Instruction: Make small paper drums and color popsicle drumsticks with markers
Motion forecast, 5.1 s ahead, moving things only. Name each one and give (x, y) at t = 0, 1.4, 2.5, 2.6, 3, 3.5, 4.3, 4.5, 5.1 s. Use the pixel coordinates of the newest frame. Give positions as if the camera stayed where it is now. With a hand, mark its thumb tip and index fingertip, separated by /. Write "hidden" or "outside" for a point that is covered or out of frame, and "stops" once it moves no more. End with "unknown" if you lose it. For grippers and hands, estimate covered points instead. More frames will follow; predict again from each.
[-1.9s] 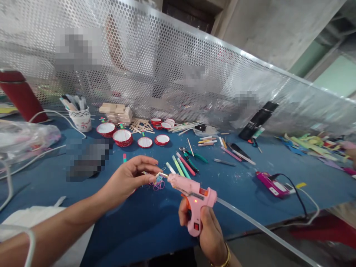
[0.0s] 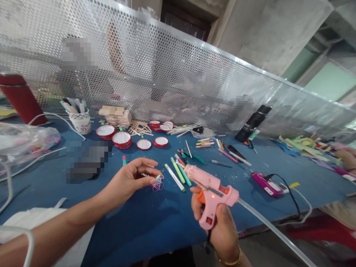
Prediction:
pink hot glue gun: (212, 191) (226, 191) stops
red paper drum with colored popsicle stick: (124, 160) (124, 160) (129, 192) (139, 192) (163, 194) (152, 206) stops
small wooden stick piece: (159, 177) (133, 148) (123, 144) (121, 142) (134, 153) (135, 161) (136, 165) stops
left hand: (158, 179)/(156, 166) (132, 151)/(129, 133) (121, 147)/(119, 132) (119, 144)/(117, 131) (131, 155)/(131, 143) (134, 162)/(135, 147) (135, 167)/(137, 150) stops
right hand: (223, 203)/(192, 191) (165, 200)/(168, 182) (133, 205)/(135, 180) (144, 207)/(143, 178) (166, 214)/(162, 177) (166, 223)/(155, 186) (165, 224)/(153, 186) stops

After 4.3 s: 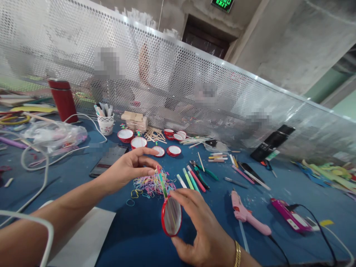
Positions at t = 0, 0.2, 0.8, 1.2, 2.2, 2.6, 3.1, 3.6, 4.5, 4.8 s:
red paper drum with colored popsicle stick: (171, 215) (171, 215) (171, 215) (171, 215) (200, 209) (205, 214) (197, 225) (185, 193) (175, 195) (175, 195)
small wooden stick piece: (156, 170) (156, 170) (156, 170) (157, 170) (163, 172) (166, 174) (173, 170) (174, 154) (162, 160) (162, 160)
left hand: (156, 172)/(158, 155) (156, 172)/(158, 155) (156, 171)/(159, 154) (155, 170)/(158, 154) (153, 157)/(157, 153) (155, 159)/(158, 154) (157, 160)/(159, 155) (157, 162)/(159, 157) (146, 152)/(162, 161) (145, 152)/(161, 160)
right hand: (179, 237)/(170, 194) (179, 237)/(170, 194) (179, 236)/(170, 194) (179, 236)/(171, 194) (220, 211)/(189, 202) (224, 216)/(192, 207) (200, 261)/(186, 199) (185, 206)/(190, 178) (179, 205)/(176, 180) (180, 205)/(177, 182)

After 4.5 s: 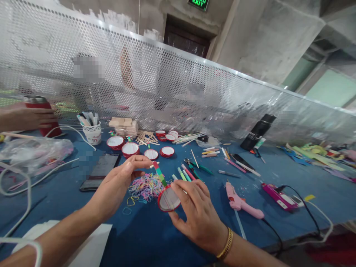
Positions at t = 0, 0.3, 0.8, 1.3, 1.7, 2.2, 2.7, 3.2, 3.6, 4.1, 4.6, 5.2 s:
red paper drum with colored popsicle stick: (169, 198) (169, 198) (169, 198) (174, 193) (182, 187) (182, 173) (156, 151) (150, 152) stops
small wooden stick piece: (153, 165) (153, 165) (153, 164) (163, 155) hidden hidden hidden hidden hidden hidden hidden hidden
left hand: (134, 160)/(153, 167) (134, 160)/(152, 165) (133, 159)/(152, 166) (144, 162)/(148, 161) (156, 179)/(146, 196) (158, 188)/(155, 196) (162, 204)/(160, 209) (163, 211)/(159, 214) (164, 211)/(161, 216) (163, 211)/(161, 215) (149, 202)/(148, 204) (99, 237)/(90, 231)
right hand: (175, 207)/(169, 183) (176, 207)/(170, 185) (175, 205)/(170, 184) (178, 203)/(178, 179) (184, 201)/(186, 174) (182, 183)/(184, 164) (154, 158)/(158, 145) (147, 157)/(152, 146) (148, 158)/(152, 147) (155, 158)/(158, 146) (209, 194)/(218, 208) outside

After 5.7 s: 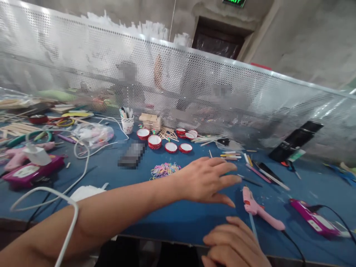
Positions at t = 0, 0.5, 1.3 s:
left hand: (235, 205)/(238, 178) (207, 189)/(212, 166) (218, 217)/(224, 189)

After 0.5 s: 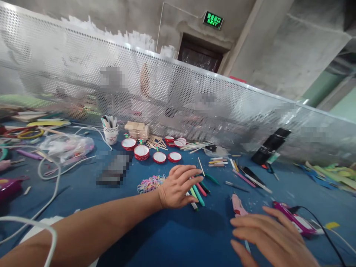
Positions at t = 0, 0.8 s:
left hand: (199, 207)/(203, 180) (213, 241)/(217, 205)

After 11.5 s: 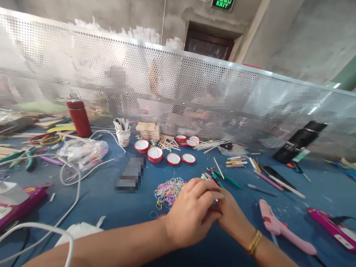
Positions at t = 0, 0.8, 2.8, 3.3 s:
left hand: (221, 215)/(226, 200) (212, 209)/(215, 212) (199, 180)/(202, 196) (198, 181)/(201, 195)
right hand: (207, 201)/(199, 194) (215, 207)/(217, 206) unknown

